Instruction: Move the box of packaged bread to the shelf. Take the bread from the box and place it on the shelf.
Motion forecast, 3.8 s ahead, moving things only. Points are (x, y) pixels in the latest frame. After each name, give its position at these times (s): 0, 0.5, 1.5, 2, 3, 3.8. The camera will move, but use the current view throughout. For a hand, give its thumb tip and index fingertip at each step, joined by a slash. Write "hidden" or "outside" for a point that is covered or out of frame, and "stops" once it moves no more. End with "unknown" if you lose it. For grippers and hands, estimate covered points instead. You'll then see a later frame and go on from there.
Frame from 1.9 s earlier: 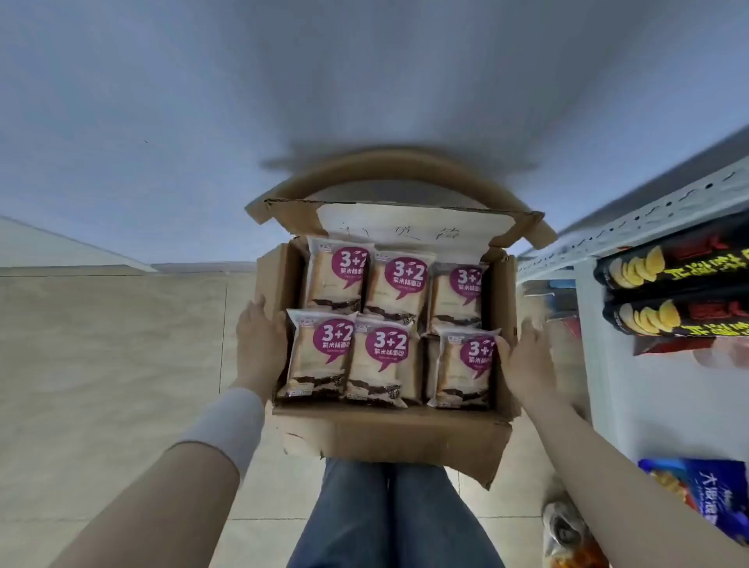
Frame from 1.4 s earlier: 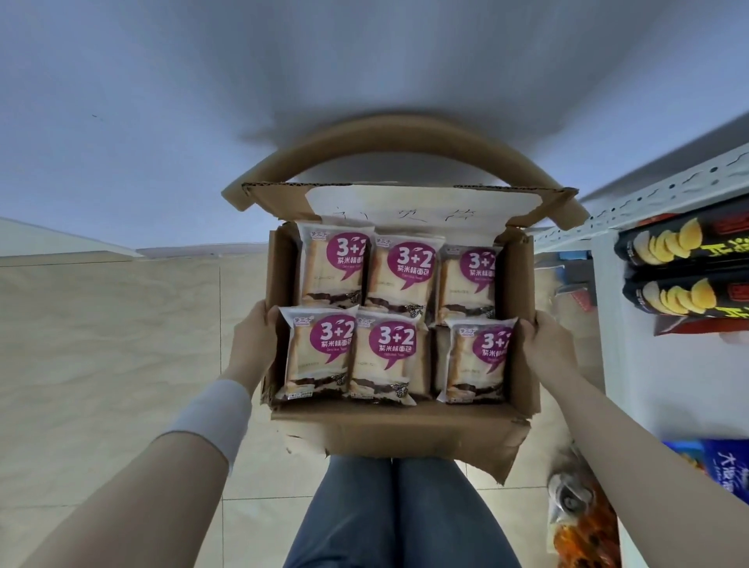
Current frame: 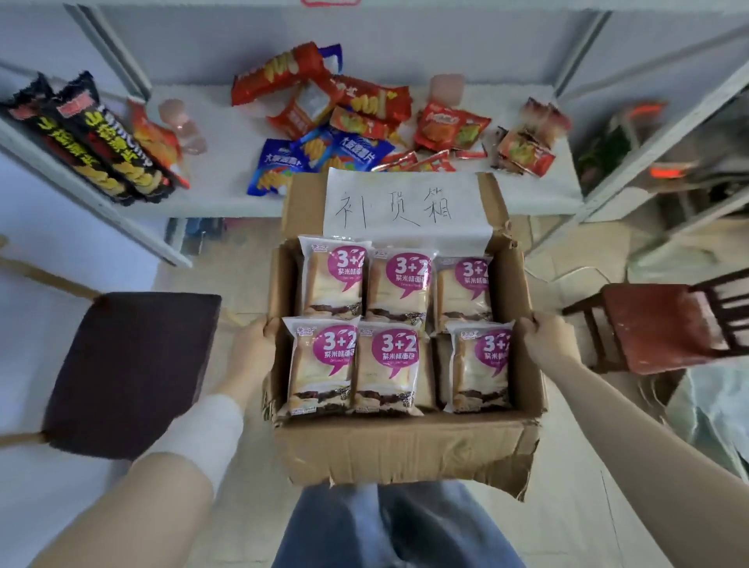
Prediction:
open cardboard box with paper label: (404, 334) (582, 321) (683, 328) (668, 337) (674, 323) (674, 323)
purple 3+2 bread pack: (322, 365) (524, 284) (680, 264) (668, 276) (693, 270) outside
purple 3+2 bread pack: (387, 368) (594, 318) (712, 296) (693, 307) (686, 310) outside
purple 3+2 bread pack: (480, 368) (701, 370) (746, 350) (719, 357) stops
purple 3+2 bread pack: (463, 292) (712, 306) outside outside outside outside
purple 3+2 bread pack: (334, 278) (578, 227) (736, 265) (718, 280) (729, 276) (729, 276)
purple 3+2 bread pack: (399, 285) (643, 267) outside (738, 316) stops
left hand: (274, 318)/(273, 323) (522, 219)/(507, 230) (710, 229)/(694, 234) (695, 246)/(685, 252) (717, 264)/(715, 256) outside
right hand: (529, 319)/(527, 327) outside outside outside/(747, 396) (681, 301)/(677, 323) outside

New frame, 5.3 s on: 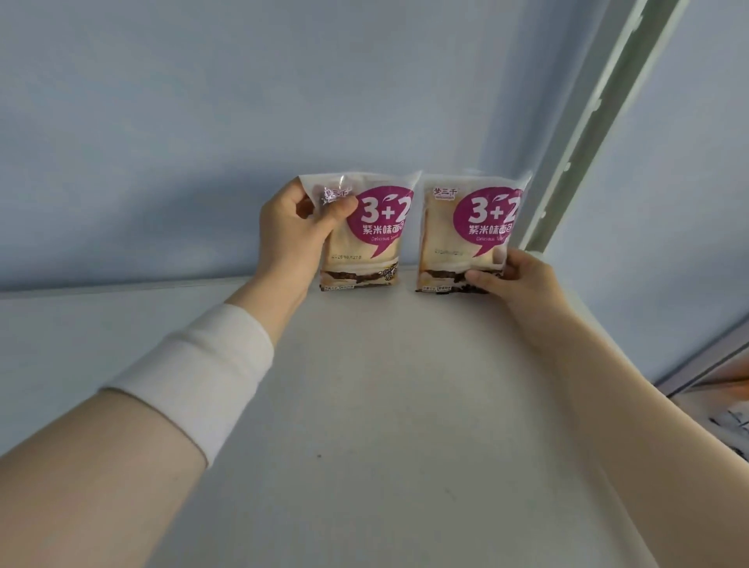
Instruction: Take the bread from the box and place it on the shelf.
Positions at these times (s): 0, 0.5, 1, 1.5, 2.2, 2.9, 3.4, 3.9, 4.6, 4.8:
purple 3+2 bread pack: (468, 234) (459, 224) (453, 224) (450, 236) stops
left hand: (354, 200)/(341, 190) (355, 195)/(334, 190) (356, 195)/(300, 180) outside/(275, 447) unknown
right hand: (463, 275)/(471, 257) (453, 262)/(474, 249) (456, 261)/(509, 218) outside/(531, 486) unknown

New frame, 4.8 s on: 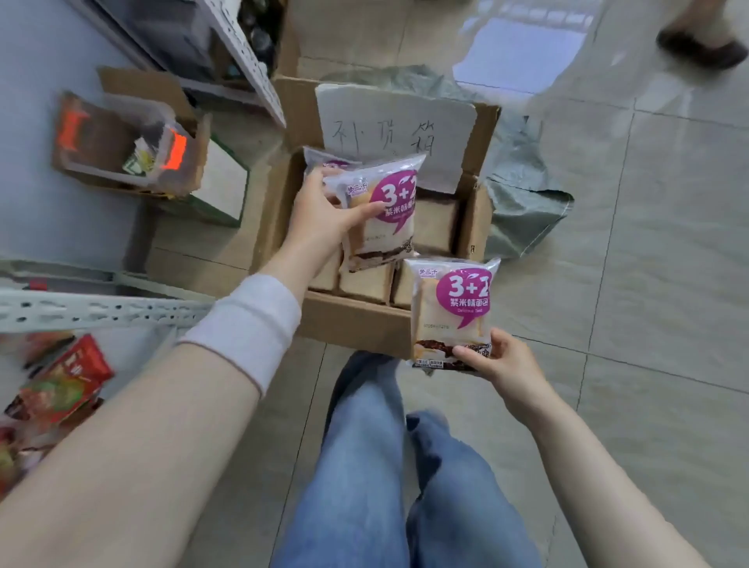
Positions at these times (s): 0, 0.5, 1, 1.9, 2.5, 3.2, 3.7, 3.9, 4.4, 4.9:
purple 3+2 bread pack: (453, 314) outside hidden hidden hidden hidden hidden hidden hidden hidden
purple 3+2 bread pack: (380, 213) hidden hidden outside outside hidden hidden hidden hidden hidden
purple 3+2 bread pack: (328, 163) (328, 163) (328, 163) (328, 163) (328, 163) (328, 163) (328, 163) (328, 163) (331, 184) (312, 185)
right hand: (453, 352)/(455, 339) outside/(63, 558) unknown

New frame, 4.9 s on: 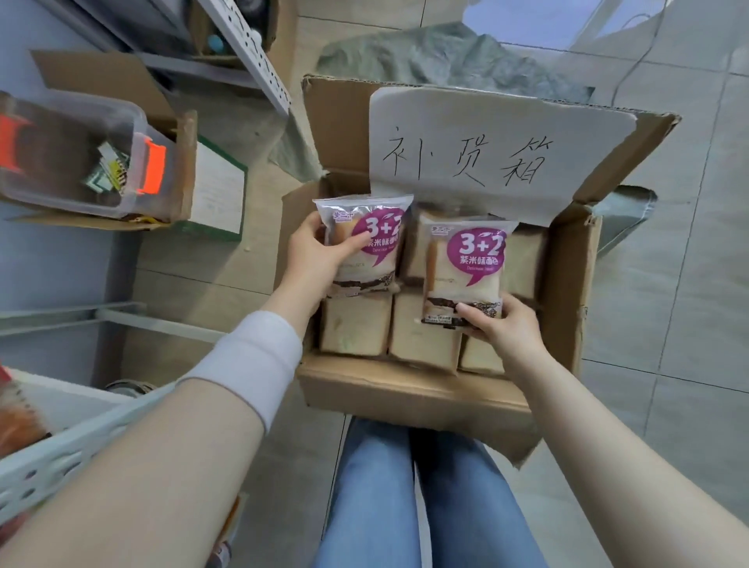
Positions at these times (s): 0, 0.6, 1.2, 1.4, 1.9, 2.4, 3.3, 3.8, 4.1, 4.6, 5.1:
purple 3+2 bread pack: (365, 245) outside hidden hidden hidden hidden hidden hidden hidden hidden hidden
purple 3+2 bread pack: (466, 273) outside outside hidden hidden hidden hidden hidden hidden hidden hidden
white toast in clear wrapper: (523, 262) (523, 262) (523, 262) (523, 262) (523, 262) (523, 262) (523, 262) (523, 262) (523, 262) (523, 262) (506, 259)
left hand: (372, 234)/(350, 217) outside unknown
right hand: (457, 306)/(467, 296) outside outside unknown

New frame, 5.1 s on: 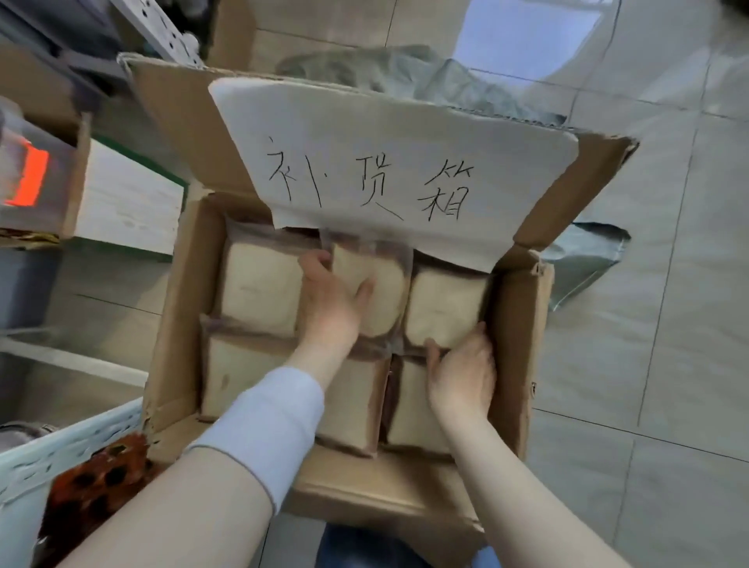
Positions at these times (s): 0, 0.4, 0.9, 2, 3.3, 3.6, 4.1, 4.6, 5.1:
white toast in clear wrapper: (445, 307) (443, 316) outside hidden hidden hidden hidden hidden hidden
left hand: (368, 277)/(324, 258) (370, 295)/(345, 264) unknown
right hand: (431, 337)/(486, 324) (425, 341)/(466, 341) outside unknown

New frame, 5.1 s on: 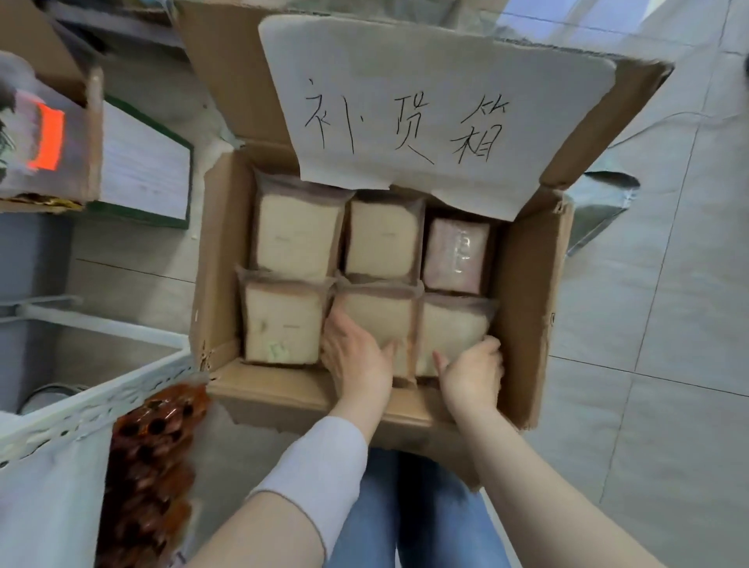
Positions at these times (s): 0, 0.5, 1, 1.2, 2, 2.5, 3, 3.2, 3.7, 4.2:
left hand: (396, 338)/(334, 296) (364, 311)/(336, 300) unknown

